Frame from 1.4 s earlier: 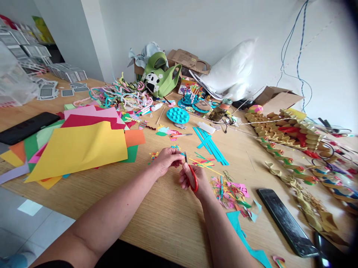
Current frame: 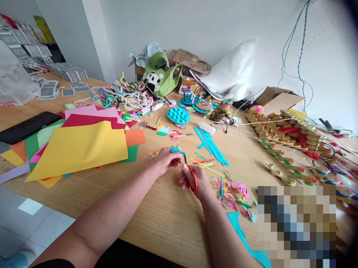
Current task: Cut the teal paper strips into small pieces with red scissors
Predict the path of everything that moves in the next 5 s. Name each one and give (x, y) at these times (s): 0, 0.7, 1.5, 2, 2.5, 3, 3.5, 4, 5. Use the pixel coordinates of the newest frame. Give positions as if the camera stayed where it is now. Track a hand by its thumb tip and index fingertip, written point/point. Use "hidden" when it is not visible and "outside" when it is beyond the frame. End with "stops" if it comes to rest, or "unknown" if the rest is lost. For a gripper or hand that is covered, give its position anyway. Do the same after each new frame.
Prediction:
right hand: (182, 164)/(181, 176) (181, 164)/(182, 177) (181, 166)/(182, 178) (181, 164)/(181, 177) (182, 164)/(182, 176) (181, 165)/(182, 177) (179, 166)/(182, 178) (179, 168)/(182, 180) (178, 170)/(183, 181)

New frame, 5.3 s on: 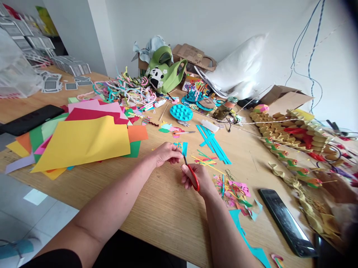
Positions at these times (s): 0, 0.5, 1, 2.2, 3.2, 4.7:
short teal paper strip: (185, 148) (186, 148) (187, 149) (190, 151) (191, 156) (191, 161)

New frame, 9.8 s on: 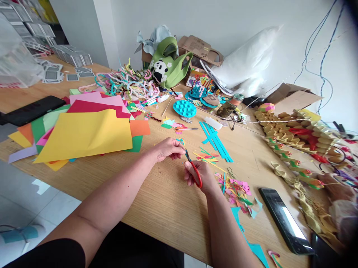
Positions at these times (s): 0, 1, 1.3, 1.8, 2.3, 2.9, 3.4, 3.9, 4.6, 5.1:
red-handled scissors: (194, 168) (194, 168) (194, 168) (194, 168) (194, 168) (194, 168) (202, 165) (206, 162) stops
short teal paper strip: hidden hidden hidden hidden hidden (187, 159) (185, 166) stops
left hand: (187, 152)/(184, 153) (186, 153)/(184, 154) (186, 153)/(184, 153) (185, 153)/(183, 154) (186, 152)/(183, 153) (185, 153)/(183, 152) (177, 144)/(174, 145) (164, 151)/(163, 153) (164, 151)/(165, 152) (164, 151)/(168, 152)
right hand: (184, 161)/(186, 174) (184, 161)/(185, 174) (184, 161)/(185, 173) (184, 162)/(185, 174) (184, 162)/(186, 174) (181, 163)/(187, 174) (193, 154)/(193, 164) (200, 151)/(197, 160) (202, 151)/(198, 161) (203, 151)/(198, 161)

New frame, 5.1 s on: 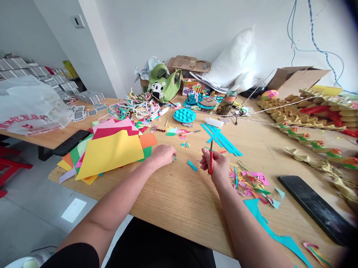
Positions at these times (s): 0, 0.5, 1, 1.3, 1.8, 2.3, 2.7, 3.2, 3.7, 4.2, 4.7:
red-handled scissors: (211, 159) (211, 158) (217, 156) (214, 157) (213, 159) (211, 160) (211, 159) (207, 160) (198, 165) stops
short teal paper strip: (192, 165) (192, 165) (196, 151) (197, 152) (196, 153) (196, 153) (193, 152) (191, 147) (185, 143) (184, 142) (185, 144)
left hand: (172, 156)/(176, 157) (191, 162)/(189, 159) (192, 151)/(188, 151) (194, 152)/(189, 153) (187, 145)/(192, 154) (191, 156)/(193, 155) (190, 153)/(191, 150) (194, 154)/(190, 149) (189, 148)/(186, 148) (189, 147)/(186, 148) (190, 150)/(188, 151)
right hand: (203, 149)/(202, 159) (203, 149)/(203, 159) (210, 146)/(209, 151) (202, 150)/(206, 151) (201, 152)/(205, 151) (201, 153)/(203, 152) (201, 150)/(203, 150) (192, 154)/(197, 155) (187, 159)/(192, 168) stops

